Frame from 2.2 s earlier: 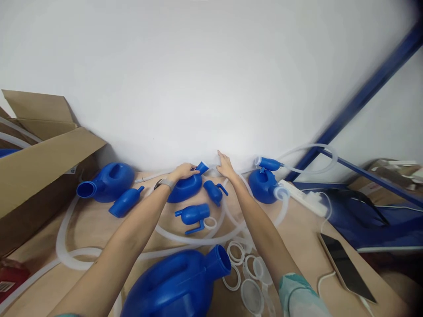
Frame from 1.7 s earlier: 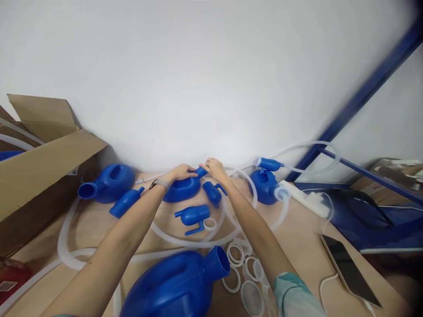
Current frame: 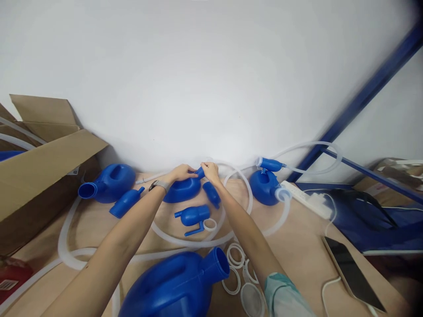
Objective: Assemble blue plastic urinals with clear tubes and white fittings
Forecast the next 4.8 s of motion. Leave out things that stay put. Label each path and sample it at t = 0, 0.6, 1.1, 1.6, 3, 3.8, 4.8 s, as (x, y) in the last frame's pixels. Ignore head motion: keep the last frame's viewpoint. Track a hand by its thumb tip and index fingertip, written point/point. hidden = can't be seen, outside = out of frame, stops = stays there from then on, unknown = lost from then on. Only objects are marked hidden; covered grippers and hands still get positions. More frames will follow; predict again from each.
large blue urinal bottle: (171, 287) (171, 287) (171, 287) (158, 277) (164, 269) (161, 274) (161, 275)
clear corrugated tube: (192, 244) (194, 244) (251, 224) stops
white plastic ring: (231, 280) (231, 280) (231, 280) (231, 280) (210, 286) hidden hidden
left hand: (198, 176)/(198, 173) (198, 176)/(195, 172) (178, 272)/(190, 241) (141, 281)/(154, 254) (151, 259)/(158, 249) (152, 261)/(158, 249) (153, 268)/(159, 252)
right hand: (202, 162)/(205, 170) (221, 171)/(220, 185) (248, 268)/(241, 253) (228, 277)/(225, 256) (213, 268)/(203, 249) outside/(164, 304) outside/(159, 315)

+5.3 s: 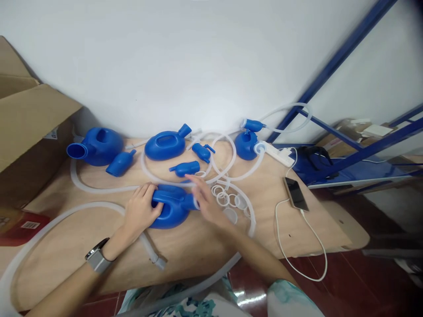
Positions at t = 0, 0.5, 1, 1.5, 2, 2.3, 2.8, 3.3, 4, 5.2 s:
large blue urinal bottle: (169, 206) (167, 203) (155, 199) (155, 199) (154, 200) (151, 196) stops
blue funnel cup with handle: (186, 168) (186, 168) (186, 168) (186, 168) (187, 163) (216, 167) (220, 194) (189, 162) (185, 188) (174, 151)
white plastic ring: (196, 202) (182, 189) stops
white plastic ring: (200, 174) (204, 172) (208, 170) (201, 162) (201, 161) (233, 171) (248, 193) (218, 166) hidden (197, 150)
left hand: (159, 197)/(158, 191) (157, 191)/(155, 186) (144, 186)/(146, 181) (143, 186)/(145, 180) (143, 185)/(145, 179) (146, 185)/(148, 168) (206, 202)/(201, 168) (184, 180)/(175, 149) (178, 193)/(182, 174) (176, 160)/(169, 140)
right hand: (193, 186)/(185, 173) (203, 175)/(203, 177) (205, 172)/(209, 176) (200, 158)/(197, 154) (194, 163)/(194, 156) (222, 171)/(226, 159) (234, 201)/(233, 178) (190, 180)/(204, 149) unknown

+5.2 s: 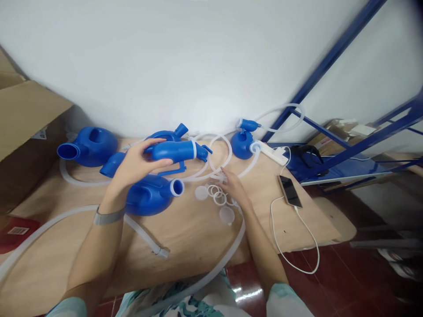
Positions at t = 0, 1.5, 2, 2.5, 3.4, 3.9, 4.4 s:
blue funnel cup with handle: (172, 151) (183, 164) (195, 174) (207, 190) (195, 168) (190, 174) (202, 195)
white plastic ring: (194, 150) (210, 166) (229, 172) (239, 180) (221, 165) (219, 169) hidden
translucent cap with tether: (202, 192) (214, 168) (231, 172) (243, 183) (224, 166) (221, 170) (228, 186)
left hand: (174, 160)/(166, 140) (180, 178)/(176, 148) (180, 183)/(196, 174) unknown
right hand: (216, 181)/(220, 167) (192, 185)/(199, 153) (247, 147)/(232, 126) (254, 153)/(224, 127) (230, 157)/(223, 134) (215, 156)/(206, 135) (224, 195)/(216, 161)

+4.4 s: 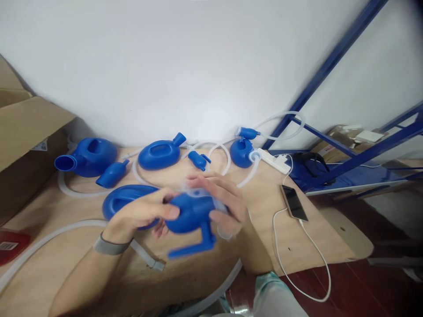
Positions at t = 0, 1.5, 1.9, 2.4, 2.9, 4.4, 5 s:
blue funnel cup with handle: (190, 213) (186, 192) (185, 195) (183, 191) (180, 190) (190, 200) (209, 192)
white plastic ring: hidden hidden hidden hidden hidden (215, 200) (232, 193)
translucent cap with tether: (218, 203) (206, 176) (217, 184) (216, 187) hidden (218, 200) (234, 193)
left hand: (185, 211)/(181, 218) (191, 202)/(188, 174) (190, 205)/(188, 179) (190, 202)/(187, 174) (185, 197)/(182, 172) (194, 210)/(197, 184) (211, 212)/(205, 168)
right hand: (211, 214)/(199, 180) (203, 170)/(195, 164) (204, 177)/(192, 168) (199, 178)/(190, 170) (201, 183)/(186, 171) (203, 190)/(206, 183) (217, 200)/(223, 173)

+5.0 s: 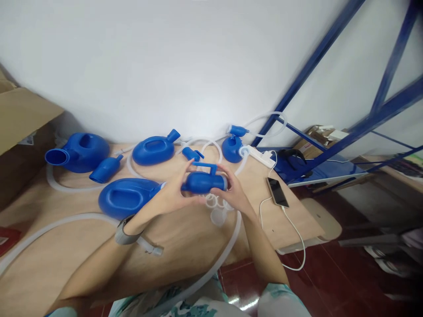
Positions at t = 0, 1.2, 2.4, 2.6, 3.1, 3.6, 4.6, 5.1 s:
large blue urinal bottle: (128, 198) (145, 199) (145, 198) (144, 198) (142, 203) (141, 201) (130, 205) (129, 213)
clear corrugated tube with connector: (221, 259) (221, 259) (221, 259) (221, 258) (217, 258) (213, 254) (210, 263) (212, 266)
blue funnel cup with handle: (204, 182) (246, 187) stops
white plastic ring: (224, 182) (255, 196) stops
translucent cap with tether: (226, 182) (256, 197) stops
left hand: (207, 196)/(200, 159) (149, 200)/(146, 179) (148, 199)/(144, 180) (149, 199)/(144, 179) (154, 202)/(149, 185) (156, 207)/(148, 194) (155, 195)/(159, 177) (162, 191)/(162, 193)
right hand: (212, 187)/(216, 164) (208, 199)/(205, 190) (207, 191)/(207, 180) (212, 182)/(213, 175) (189, 188)/(185, 171) (168, 206)/(171, 180) (162, 196)/(165, 175) (164, 202)/(164, 186)

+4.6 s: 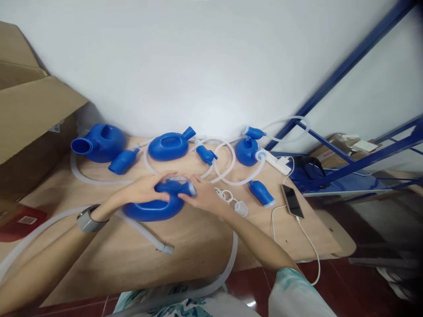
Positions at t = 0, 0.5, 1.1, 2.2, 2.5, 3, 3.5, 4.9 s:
large blue urinal bottle: (155, 203) (157, 211) (159, 207) (170, 205) stops
clear corrugated tube with connector: (227, 269) (228, 271) (226, 269) (236, 266) (230, 260) (228, 267) (234, 264) (227, 255)
blue funnel cup with handle: (206, 155) (206, 155) (206, 155) (206, 155) (206, 155) (206, 155) (206, 155) (232, 146)
left hand: (173, 193)/(175, 175) (180, 190)/(178, 192) (178, 189)/(177, 192) (168, 197)/(169, 187) (137, 235)/(141, 228) (159, 239)/(170, 232) (179, 183)/(192, 163) (185, 162)/(187, 160)
right hand: (179, 194)/(182, 173) (180, 200)/(180, 184) (183, 185)/(180, 185) (249, 207)/(250, 196) (242, 188)/(247, 176) (193, 215)/(189, 199) (239, 144)/(216, 140) (243, 146)/(235, 125)

